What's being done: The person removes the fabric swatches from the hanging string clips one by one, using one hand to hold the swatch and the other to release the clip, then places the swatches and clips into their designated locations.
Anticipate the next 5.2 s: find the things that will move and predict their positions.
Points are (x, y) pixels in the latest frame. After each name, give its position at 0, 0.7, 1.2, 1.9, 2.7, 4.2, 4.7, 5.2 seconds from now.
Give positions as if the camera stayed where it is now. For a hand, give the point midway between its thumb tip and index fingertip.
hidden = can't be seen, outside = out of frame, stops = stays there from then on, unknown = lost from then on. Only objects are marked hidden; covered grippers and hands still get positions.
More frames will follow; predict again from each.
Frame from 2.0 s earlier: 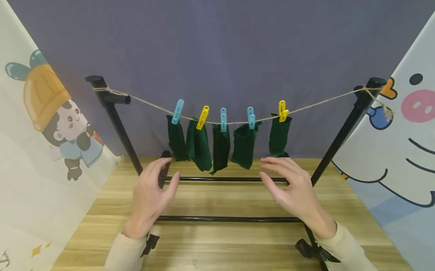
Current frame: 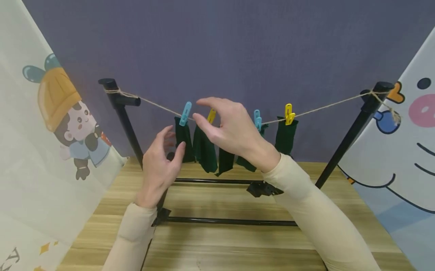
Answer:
dark green fabric swatch: (184, 139) (184, 139) (188, 140) (187, 139) (184, 143) (182, 146) (182, 150) (182, 153)
light blue clothespin: (186, 114) (185, 115) (186, 113) (188, 115) (187, 110) (192, 108) (194, 113) (198, 117)
right hand: (196, 110) (185, 108) (185, 109) (187, 107) (189, 101) (196, 106) (198, 112) (203, 118)

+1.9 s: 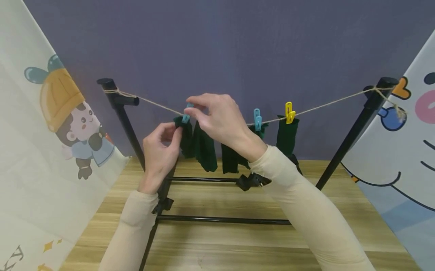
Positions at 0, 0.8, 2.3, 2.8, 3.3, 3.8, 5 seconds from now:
dark green fabric swatch: (186, 139) (183, 143) (182, 145) (181, 149) (181, 152) (181, 154) (182, 161)
light blue clothespin: (187, 114) (186, 109) (191, 107) (193, 112) (197, 116) (198, 128) (210, 150)
left hand: (181, 128) (179, 131) (176, 134) (176, 136) (176, 140) (176, 143) (178, 151)
right hand: (186, 106) (187, 100) (194, 105) (196, 111) (202, 117) (203, 129) (215, 152)

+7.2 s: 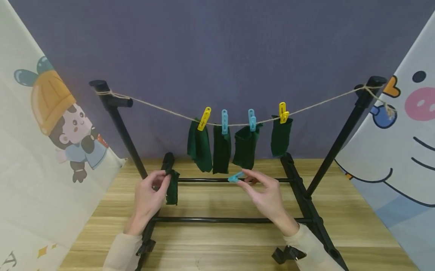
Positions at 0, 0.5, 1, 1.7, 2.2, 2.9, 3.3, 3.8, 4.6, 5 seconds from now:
dark green fabric swatch: (173, 189) (171, 197) (173, 203) (177, 218) (175, 230) (174, 234) stops
light blue clothespin: (236, 178) (246, 183) (256, 191) (263, 206) (271, 225) (255, 233) stops
left hand: (169, 177) (169, 187) (171, 198) (174, 224) (171, 236) (172, 234) (172, 226) (182, 205) (189, 184) (191, 177)
right hand: (242, 180) (251, 184) (263, 192) (270, 208) (277, 228) (265, 238) (262, 222) (258, 201) (246, 186) (243, 181)

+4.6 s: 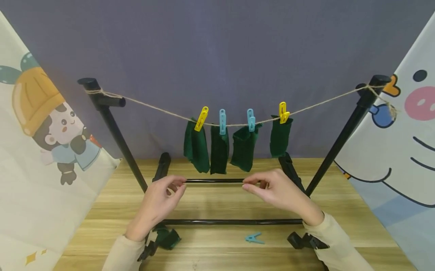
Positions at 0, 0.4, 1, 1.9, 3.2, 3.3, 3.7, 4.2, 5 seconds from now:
left hand: (186, 185) (188, 179) (190, 170) (190, 156) (195, 139) (196, 138) (195, 134) stops
right hand: (245, 188) (241, 183) (236, 176) (230, 159) (217, 128) (216, 126) (212, 122) (206, 114) (204, 111)

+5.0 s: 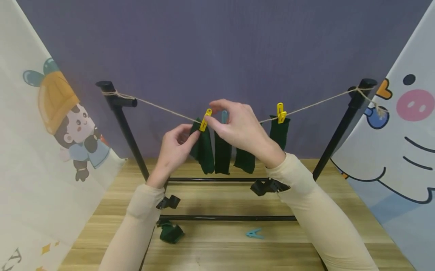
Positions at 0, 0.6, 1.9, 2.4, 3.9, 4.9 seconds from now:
wider dark green fabric swatch: (203, 148) (205, 148) (203, 146) (203, 147) (197, 149) (195, 151)
yellow clothespin: (205, 120) (205, 120) (206, 120) (207, 119) (210, 114) (212, 111)
left hand: (201, 131) (201, 132) (200, 133) (200, 133) (197, 136) (195, 139)
right hand: (208, 111) (206, 114) (208, 116) (209, 115) (213, 110) (216, 106)

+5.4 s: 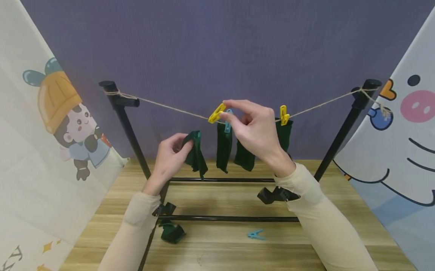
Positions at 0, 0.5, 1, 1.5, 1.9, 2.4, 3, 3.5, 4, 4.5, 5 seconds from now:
wider dark green fabric swatch: (196, 154) (194, 157) (194, 159) (191, 161) (190, 163) (190, 165) (190, 166) (190, 168) (190, 171) (188, 177) (188, 186)
yellow clothespin: (217, 114) (218, 117) (222, 121) (224, 123) (227, 127) (228, 133) (230, 140) (234, 144) (236, 151) (243, 159) (252, 167)
left hand: (195, 141) (192, 144) (192, 146) (190, 149) (188, 151) (187, 153) (188, 154) (188, 156) (188, 159) (187, 166) (187, 175)
right hand: (222, 110) (223, 116) (227, 121) (232, 123) (233, 128) (236, 134) (238, 139) (242, 144) (245, 150) (251, 160) (262, 167)

